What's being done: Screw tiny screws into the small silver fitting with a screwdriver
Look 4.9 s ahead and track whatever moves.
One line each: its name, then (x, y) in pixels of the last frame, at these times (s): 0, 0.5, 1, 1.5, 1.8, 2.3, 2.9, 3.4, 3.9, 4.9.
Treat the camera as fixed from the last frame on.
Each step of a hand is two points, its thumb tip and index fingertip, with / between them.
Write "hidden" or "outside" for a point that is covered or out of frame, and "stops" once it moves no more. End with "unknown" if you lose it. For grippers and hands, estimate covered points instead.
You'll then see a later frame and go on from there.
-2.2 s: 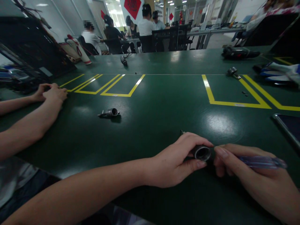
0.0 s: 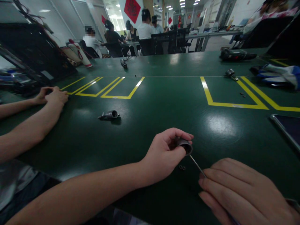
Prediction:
small silver cylindrical fitting: (183, 146) (178, 139) (178, 139) (179, 138) (181, 141) (181, 144) (177, 134) (181, 135) (182, 135) (185, 145)
screwdriver with translucent purple handle: (217, 191) (229, 161) (227, 166) (223, 183) (219, 184) (218, 187) (226, 161) (228, 170) (231, 192) (223, 188)
tiny dark screw: (181, 167) (181, 167) (181, 167) (189, 150) (185, 144) hidden hidden hidden hidden hidden
left hand: (189, 150)/(192, 142) (184, 141)/(185, 134) (184, 141)/(185, 133) (183, 144)/(186, 132) (186, 147)/(189, 133) (185, 146)/(193, 139) (181, 143)/(181, 126) (185, 142)/(183, 128) (185, 139)/(186, 127) (185, 147)/(194, 140)
right hand: (207, 185)/(203, 201) (213, 156)/(212, 179) (207, 160)/(213, 185) (219, 182)/(214, 197) (210, 176)/(203, 187) (206, 175)/(202, 188) (212, 158)/(211, 178) (207, 161)/(212, 187) (209, 179)/(212, 195) (212, 176)/(205, 188)

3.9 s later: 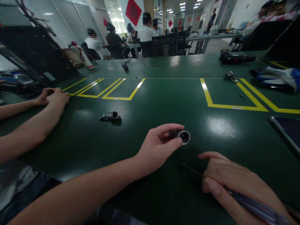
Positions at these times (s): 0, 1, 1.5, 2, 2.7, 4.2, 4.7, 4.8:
small silver cylindrical fitting: (182, 136) (185, 146) (184, 146) (157, 112) (149, 101) (150, 101) (148, 101) (146, 101)
screwdriver with translucent purple handle: (230, 193) (222, 190) (214, 192) (221, 167) (166, 103) (167, 105) stops
left hand: (185, 141)/(186, 129) (184, 148)/(193, 142) (184, 147)/(193, 141) (161, 117)/(160, 102) (154, 106)/(152, 97) (156, 106)/(154, 97) (152, 106)/(151, 97) (150, 106)/(149, 97)
right hand: (208, 181)/(210, 197) (210, 178)/(204, 189) (203, 177)/(197, 186) (208, 170)/(198, 160) (161, 101)/(160, 103) (166, 102)/(165, 104) stops

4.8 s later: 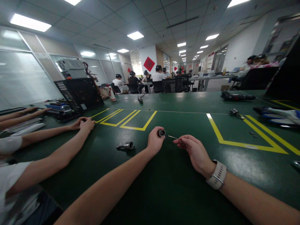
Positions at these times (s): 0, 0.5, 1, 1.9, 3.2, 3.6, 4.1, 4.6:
small silver cylindrical fitting: (161, 133) (165, 135) (167, 135) (167, 135) (166, 135) (164, 134) stops
left hand: (165, 137)/(164, 129) (168, 140)/(168, 131) (171, 140)/(171, 131) (168, 138)/(172, 132) (168, 139)/(170, 131) (164, 138)/(168, 130) (163, 136)/(164, 128) (164, 136)/(166, 127)

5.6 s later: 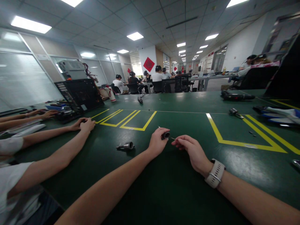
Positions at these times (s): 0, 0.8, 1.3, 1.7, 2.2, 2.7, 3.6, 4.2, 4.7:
small silver cylindrical fitting: (165, 135) (165, 135) (165, 135) (164, 135) (163, 134) (156, 130) (171, 134) (202, 199) (200, 187)
screwdriver with translucent purple handle: (182, 141) (182, 141) (182, 141) (183, 141) (183, 140) (177, 141) (186, 198) (245, 191) (243, 195)
left hand: (166, 138)/(170, 131) (167, 139)/(170, 131) (166, 139)/(170, 131) (163, 138)/(170, 131) (163, 138)/(167, 129) (159, 132)/(156, 124) (177, 138)/(173, 131) (203, 184)/(207, 190) (208, 190)/(205, 183)
right hand: (178, 139)/(175, 141) (180, 138)/(177, 139) (179, 138)/(176, 140) (182, 138)/(179, 141) (182, 138)/(179, 140) (174, 144)/(172, 139) (194, 216)/(180, 208) (235, 195)/(223, 185) (227, 189)/(233, 212)

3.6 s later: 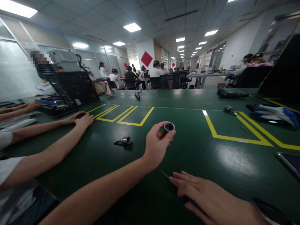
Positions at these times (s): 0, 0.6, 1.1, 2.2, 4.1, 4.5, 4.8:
small silver cylindrical fitting: (168, 129) (196, 186) (195, 177) (193, 176) (189, 181) (193, 183) (194, 185)
screwdriver with translucent purple handle: (180, 187) (235, 179) (233, 183) hidden (253, 211) (246, 218) (248, 210)
left hand: (174, 132)/(170, 125) (197, 173)/(201, 178) (202, 178)/(199, 173) (198, 187)/(197, 166) (194, 183)/(194, 173) (197, 192)/(200, 176) (198, 195)/(201, 179)
right hand: (188, 202)/(175, 197) (226, 183)/(215, 175) (219, 178)/(223, 198) unknown

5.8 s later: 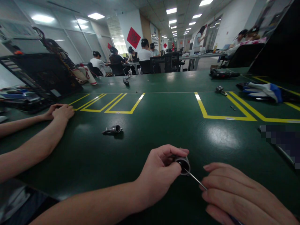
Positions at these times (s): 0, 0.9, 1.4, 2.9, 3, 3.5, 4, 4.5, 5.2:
small silver cylindrical fitting: (182, 164) (181, 163) (179, 160) (183, 157) (182, 158) (181, 159) (181, 159) (177, 154) (176, 152)
screwdriver with translucent purple handle: (219, 203) (217, 204) (245, 178) (225, 197) (224, 199) (219, 200) (216, 202) (243, 197) (218, 175)
tiny dark screw: (184, 174) (184, 174) (184, 174) (187, 159) hidden hidden hidden hidden hidden
left hand: (184, 167)/(188, 157) (182, 165)/(188, 158) (182, 160)/(186, 153) (189, 164)/(187, 147) (188, 164)/(187, 149) (184, 163)/(187, 152) (186, 163)/(187, 152) (181, 157)/(183, 145) (180, 154)/(180, 143)
right hand: (209, 203)/(204, 203) (209, 203)/(205, 206) (234, 176)/(224, 183) (213, 195)/(205, 195) (215, 194)/(205, 196) (212, 195)/(206, 204) (209, 194)/(205, 205) (223, 196)/(219, 201) (202, 171)/(205, 183)

